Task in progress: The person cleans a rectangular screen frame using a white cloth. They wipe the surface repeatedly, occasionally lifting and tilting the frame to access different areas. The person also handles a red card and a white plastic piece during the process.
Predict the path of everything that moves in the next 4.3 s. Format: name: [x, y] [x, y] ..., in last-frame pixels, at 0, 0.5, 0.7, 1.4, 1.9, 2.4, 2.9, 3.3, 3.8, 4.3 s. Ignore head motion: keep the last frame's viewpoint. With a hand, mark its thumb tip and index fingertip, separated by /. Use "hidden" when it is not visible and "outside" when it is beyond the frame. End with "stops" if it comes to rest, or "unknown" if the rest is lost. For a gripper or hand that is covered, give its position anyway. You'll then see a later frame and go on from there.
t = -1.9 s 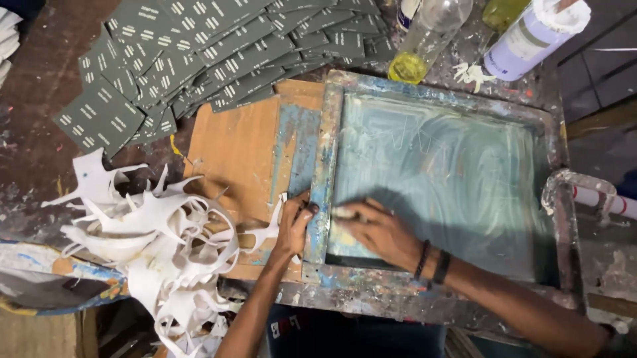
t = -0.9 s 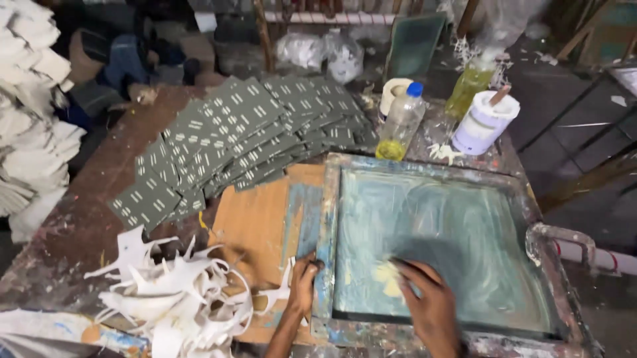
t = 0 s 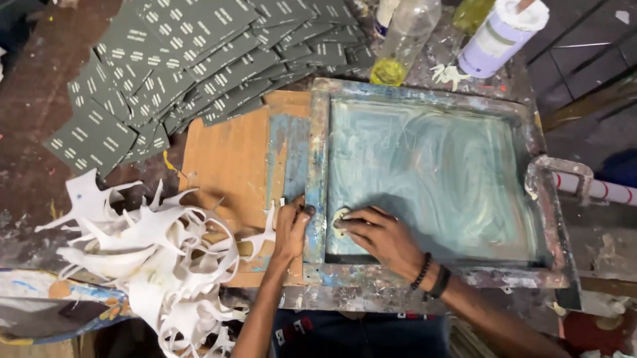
small off-white wiping cloth: [341, 220] [335, 213] [339, 195] [342, 201] [342, 214] [341, 231] [343, 230] [341, 242] [342, 220] [346, 223]
right hand: [353, 232]/[342, 220] [347, 221]/[334, 213] [343, 204]/[332, 196] [349, 205]/[337, 197] [348, 219]/[337, 211] [350, 239]/[339, 231] [355, 239]/[342, 231] [350, 244]/[338, 238] [350, 223]/[342, 218] [357, 228]/[345, 219]

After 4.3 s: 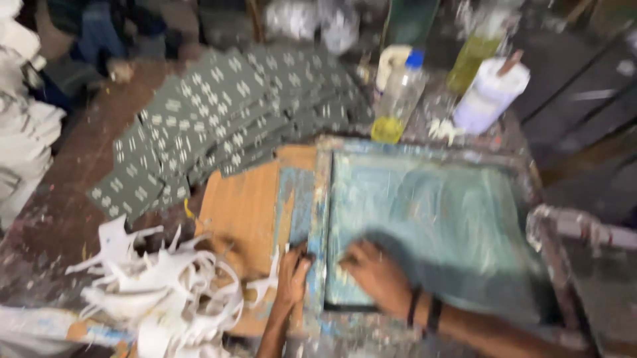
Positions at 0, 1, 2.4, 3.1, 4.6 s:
small off-white wiping cloth: [344, 270] [346, 237] [340, 261] [376, 170] [365, 165]
right hand: [355, 275]/[343, 266] [349, 228]/[353, 217] [347, 284]/[338, 272] [378, 170]/[373, 165] [364, 171]/[363, 171]

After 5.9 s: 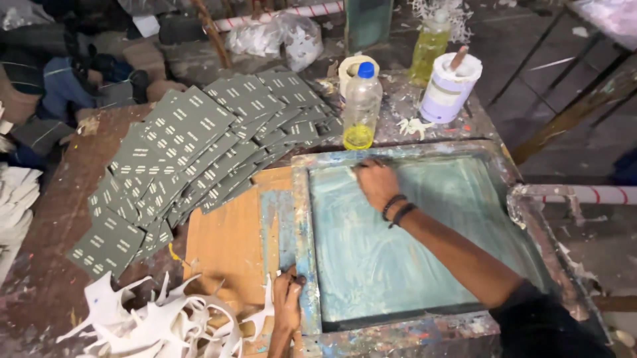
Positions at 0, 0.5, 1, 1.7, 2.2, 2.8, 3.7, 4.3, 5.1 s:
small off-white wiping cloth: [356, 171] [321, 217] [321, 216] [322, 213] [319, 198] [325, 217] [342, 225] [342, 227] [371, 233]
left hand: [299, 284]/[300, 271] [298, 284]/[299, 269] [301, 283]/[302, 272] [304, 278]/[302, 268] [305, 283]/[303, 274] [305, 281]/[303, 281] [302, 280]/[301, 275] [303, 282]/[305, 282] [313, 287]/[315, 287]
right hand: [359, 176]/[354, 173] [333, 222]/[322, 217] [333, 217]/[322, 214] [331, 216]/[322, 213] [325, 199]/[320, 198] [329, 218]/[322, 217] [324, 199]/[317, 192] [325, 198]/[319, 194] [343, 205]/[337, 201]

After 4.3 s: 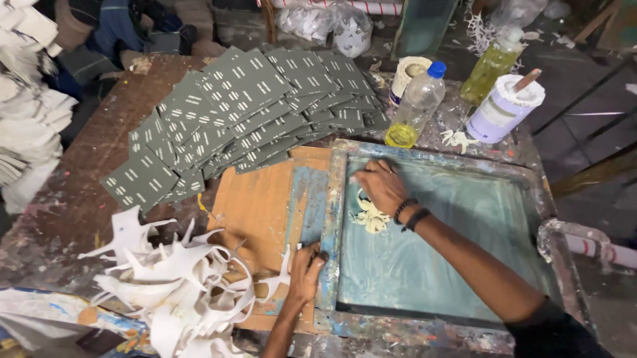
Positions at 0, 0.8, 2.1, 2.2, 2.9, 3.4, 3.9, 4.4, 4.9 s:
small off-white wiping cloth: [370, 216] [395, 230] [355, 199] [355, 211] [363, 176] stops
right hand: [361, 185]/[356, 179] [375, 196]/[369, 191] [360, 212]/[353, 202] [361, 221]/[354, 211] [376, 189]/[366, 186] [359, 177]/[353, 169] [372, 177]/[363, 169] [376, 179]/[363, 172] [369, 182]/[356, 174]

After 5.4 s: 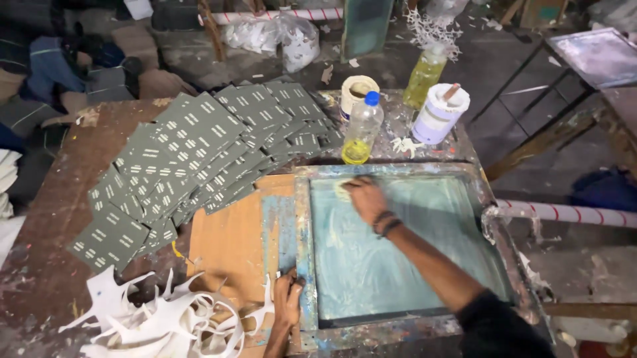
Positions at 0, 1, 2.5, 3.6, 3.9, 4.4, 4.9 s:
small off-white wiping cloth: [343, 189] [351, 191] [320, 192] [348, 206] [343, 253] [346, 235] [373, 262]
right hand: [353, 194]/[343, 187] [370, 197]/[351, 188] [328, 202]/[323, 197] [358, 207]/[349, 199] [359, 254]/[346, 247] [356, 231]/[348, 225] [390, 265]/[375, 259]

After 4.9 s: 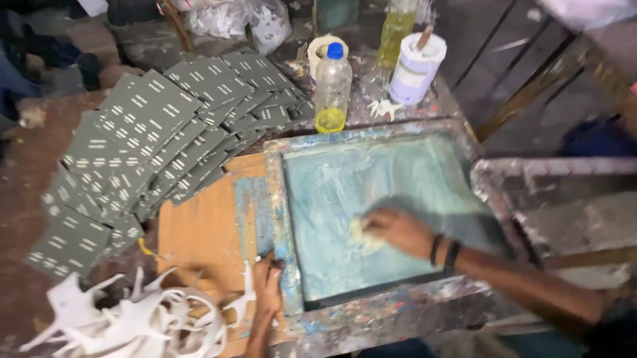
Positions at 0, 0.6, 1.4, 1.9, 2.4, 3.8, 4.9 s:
small off-white wiping cloth: [363, 234] [375, 224] [364, 182] [365, 200] [358, 201] [392, 211] [404, 228]
right hand: [382, 234]/[365, 230] [386, 222]/[367, 205] [373, 181]/[361, 175] [377, 199]/[365, 193] [371, 198]/[365, 197] [403, 206]/[391, 198] [413, 217]/[397, 212]

